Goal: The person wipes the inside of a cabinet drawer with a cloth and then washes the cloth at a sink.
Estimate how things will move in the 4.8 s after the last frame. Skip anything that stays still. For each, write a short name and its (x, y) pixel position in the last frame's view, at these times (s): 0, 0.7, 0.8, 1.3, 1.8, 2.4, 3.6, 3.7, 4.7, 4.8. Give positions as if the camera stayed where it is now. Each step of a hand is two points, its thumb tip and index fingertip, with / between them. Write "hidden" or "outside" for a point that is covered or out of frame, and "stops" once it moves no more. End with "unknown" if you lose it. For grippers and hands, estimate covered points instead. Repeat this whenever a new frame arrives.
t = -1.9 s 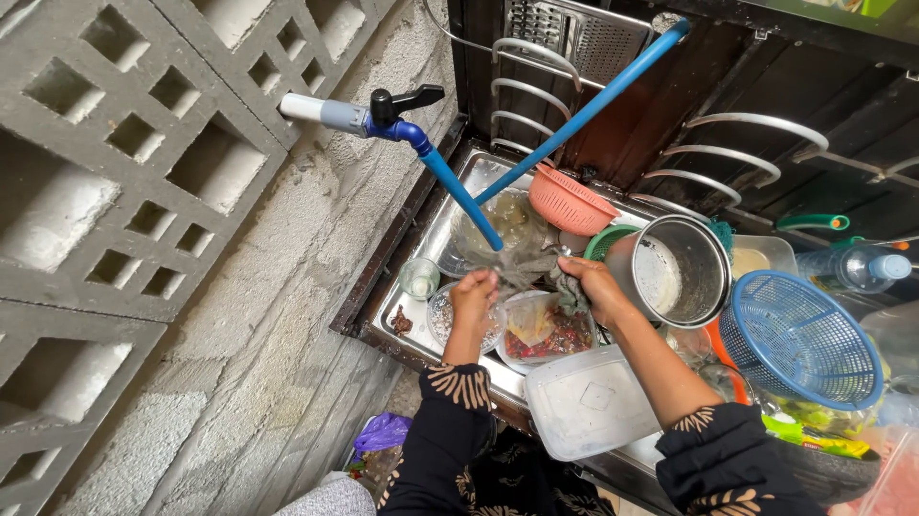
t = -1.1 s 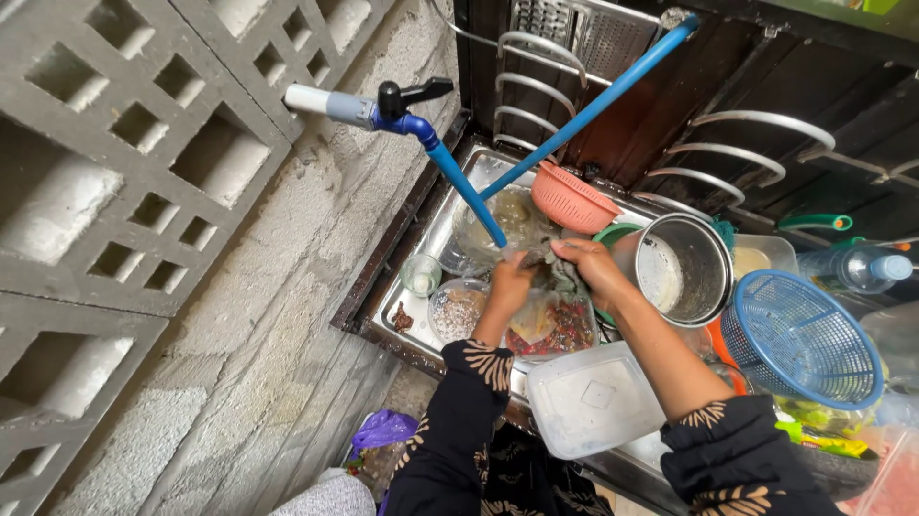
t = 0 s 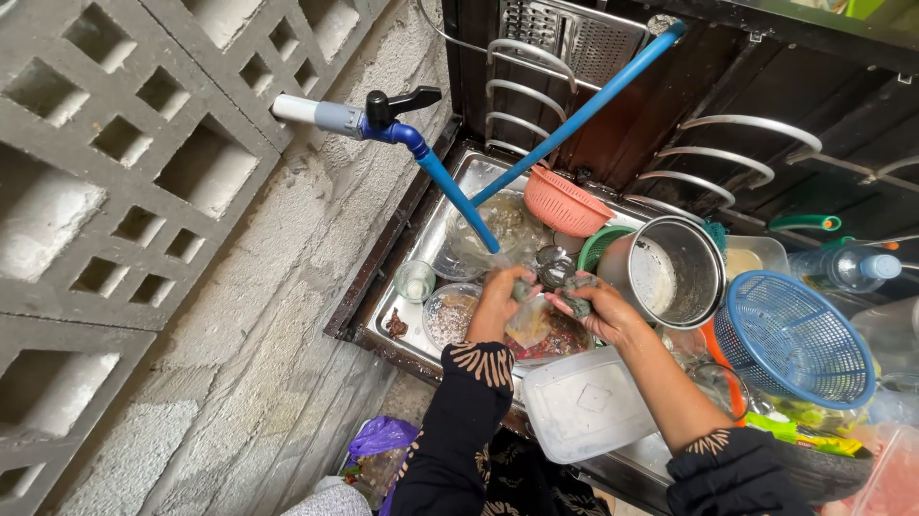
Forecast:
small grey cloth: (523, 290) (465, 279) (495, 280) (513, 267) (507, 272) (447, 278) hidden hidden hidden hidden
small grey cloth: (577, 294) (514, 275) (529, 284) (544, 283) (554, 288) (507, 269) hidden hidden hidden hidden
black tap handle: (399, 103) (399, 103) (399, 103) (399, 103) (399, 103) (399, 103) (399, 103) (399, 103) (413, 70) (417, 69)
left hand: (523, 266)/(519, 264) (467, 269)/(468, 278) (495, 282)/(491, 267) (531, 256)/(531, 257) (522, 269)/(505, 261) (463, 273)/(464, 268) (479, 259)/(472, 264) (489, 252)/(470, 263) (449, 97)/(442, 91) (448, 86)/(446, 92)
right hand: (568, 288)/(568, 272) (510, 251)/(509, 264) (522, 260)/(516, 267) (534, 288)/(536, 271) (554, 299)/(556, 285) (490, 271)/(488, 263) (484, 253)/(476, 246) (482, 246)/(473, 240) (511, 260)/(524, 265) (523, 255)/(532, 261)

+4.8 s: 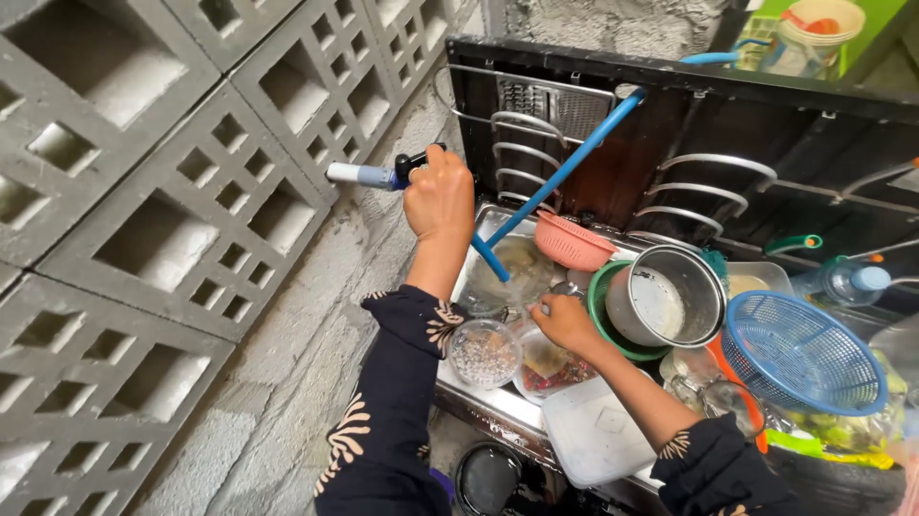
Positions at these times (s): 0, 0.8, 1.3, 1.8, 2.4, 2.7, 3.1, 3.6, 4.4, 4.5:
left hand: (450, 167)/(448, 171) outside outside outside outside outside outside outside unknown
right hand: (531, 307)/(541, 313) (885, 491)/(887, 488) outside outside outside unknown

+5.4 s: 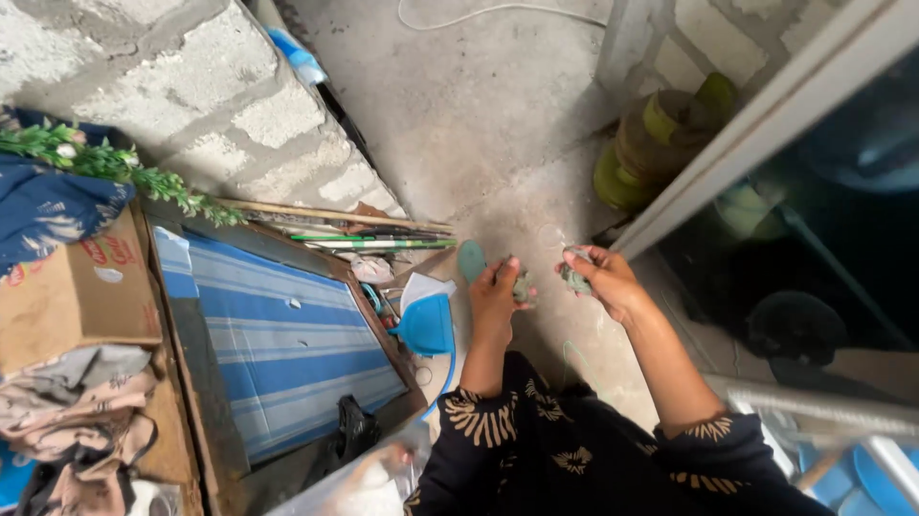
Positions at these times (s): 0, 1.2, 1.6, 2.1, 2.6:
small grey cloth: (520, 288) outside outside outside outside
small grey cloth: (577, 272) outside outside outside outside
left hand: (517, 266)/(513, 260) outside outside outside/(204, 1) outside
right hand: (569, 259)/(567, 258) outside outside (256, 11)/(245, 11) (199, 10)/(207, 33)

